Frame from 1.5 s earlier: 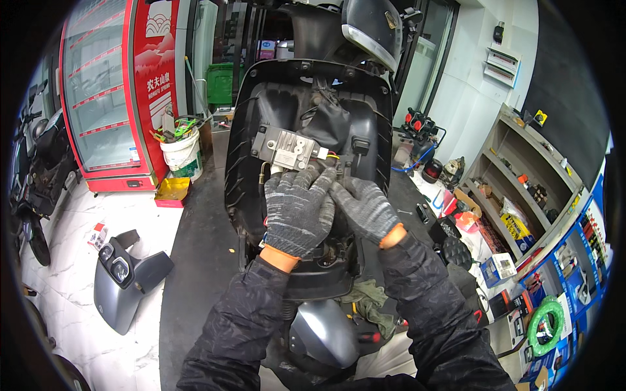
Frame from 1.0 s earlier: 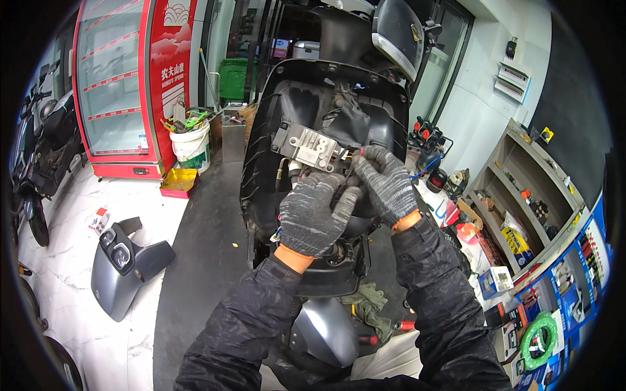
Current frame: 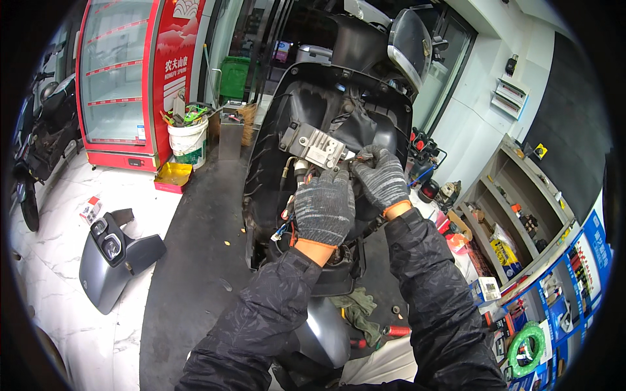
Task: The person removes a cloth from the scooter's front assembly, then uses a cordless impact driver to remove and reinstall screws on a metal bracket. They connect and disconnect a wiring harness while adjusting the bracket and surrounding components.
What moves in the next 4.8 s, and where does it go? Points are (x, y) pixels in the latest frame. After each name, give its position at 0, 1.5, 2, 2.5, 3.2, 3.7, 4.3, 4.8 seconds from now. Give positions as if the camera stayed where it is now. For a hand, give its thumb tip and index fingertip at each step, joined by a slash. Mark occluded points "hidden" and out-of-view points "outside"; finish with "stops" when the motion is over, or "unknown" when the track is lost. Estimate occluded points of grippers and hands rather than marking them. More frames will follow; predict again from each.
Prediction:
black wiring harness: (346, 173) (340, 186) (346, 177) (341, 175) (344, 174) (333, 181) (334, 180) (337, 176)
left hand: (347, 185)/(342, 174) (332, 198)/(330, 185) (338, 195)/(337, 186) (342, 194)/(339, 184) (333, 183)/(325, 177) (354, 210)/(353, 191) (349, 203)/(343, 188) (343, 205)/(342, 178)
right hand: (356, 163)/(360, 156) (341, 191)/(345, 195) (354, 171)/(365, 169) (347, 173)/(372, 165) (360, 174)/(373, 175) (365, 178)/(368, 167) (363, 173)/(365, 162) (367, 166)/(370, 160)

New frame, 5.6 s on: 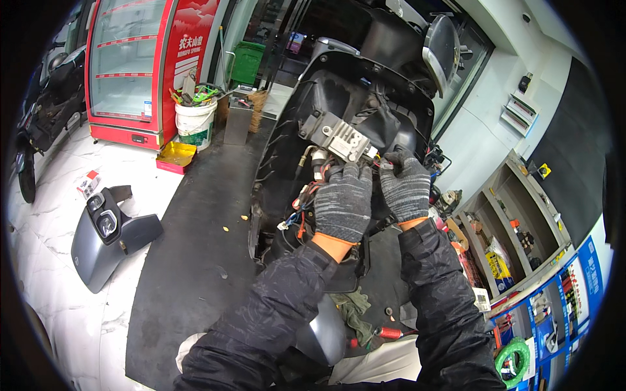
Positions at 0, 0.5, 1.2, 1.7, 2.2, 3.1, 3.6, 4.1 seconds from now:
left hand: (362, 191)/(361, 170) (375, 206)/(373, 184) (366, 201)/(364, 189) (358, 197)/(361, 181) (343, 199)/(349, 174) (353, 195)/(354, 171) (359, 197)/(354, 173) (366, 198)/(365, 178)
right hand: (385, 163)/(389, 158) (389, 168)/(396, 165) (370, 180)/(381, 166) (371, 182)/(380, 169) (367, 185)/(373, 168) (369, 178)/(371, 161) (367, 178)/(363, 161) (374, 178)/(372, 163)

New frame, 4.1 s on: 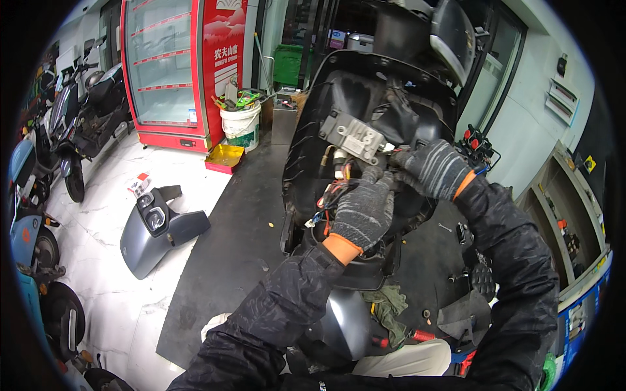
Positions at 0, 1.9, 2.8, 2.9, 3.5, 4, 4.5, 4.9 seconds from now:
black wiring harness: (381, 172) (375, 173) (372, 176) (370, 175) (366, 187) stops
left hand: (390, 195)/(389, 175) (383, 203)/(380, 177) (367, 180)/(369, 169) (367, 179)/(369, 169) (340, 203)/(343, 177) (355, 210)/(357, 171) (362, 222)/(372, 189) (369, 228)/(391, 196)
right hand: (399, 175)/(396, 159) (425, 235)/(428, 223) (408, 290)/(408, 286) (410, 289)/(410, 285) (407, 285)/(407, 281) (407, 290)/(409, 286) (405, 292)/(406, 287) (399, 289)/(404, 284)

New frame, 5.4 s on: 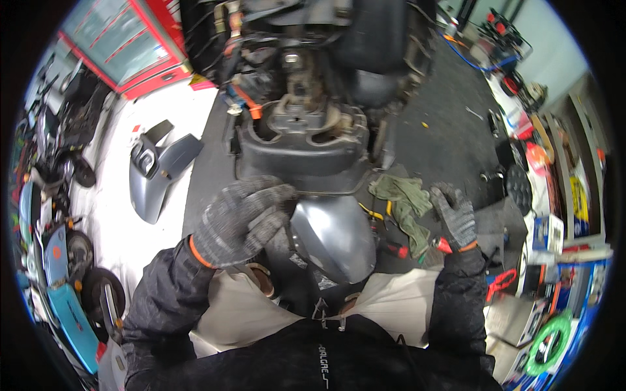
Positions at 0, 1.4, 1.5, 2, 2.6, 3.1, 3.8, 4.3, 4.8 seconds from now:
green cloth: (405, 205) (405, 205) (405, 205) (405, 205) (405, 205) (405, 205) (405, 205) (406, 195) (450, 152)
scooter front wheel with silver fender: (334, 239) (309, 239) (305, 242) (291, 240) (289, 232) (289, 240) (271, 219) (271, 219) (271, 226)
left hand: (279, 221)/(288, 193) (254, 172)/(249, 182) (250, 169)/(245, 181) (236, 174)/(236, 173) (307, 238)/(298, 204) (285, 254)/(280, 235) (231, 206)/(219, 193) (235, 209)/(223, 196) (252, 202)/(245, 187)
right hand: (433, 197)/(435, 186) (340, 249)/(347, 229) (329, 249)/(350, 232) (288, 271)/(321, 240) (273, 278)/(279, 257) (301, 280)/(299, 244) (394, 217)/(402, 213) (405, 211)/(410, 212) (453, 120)/(456, 120)

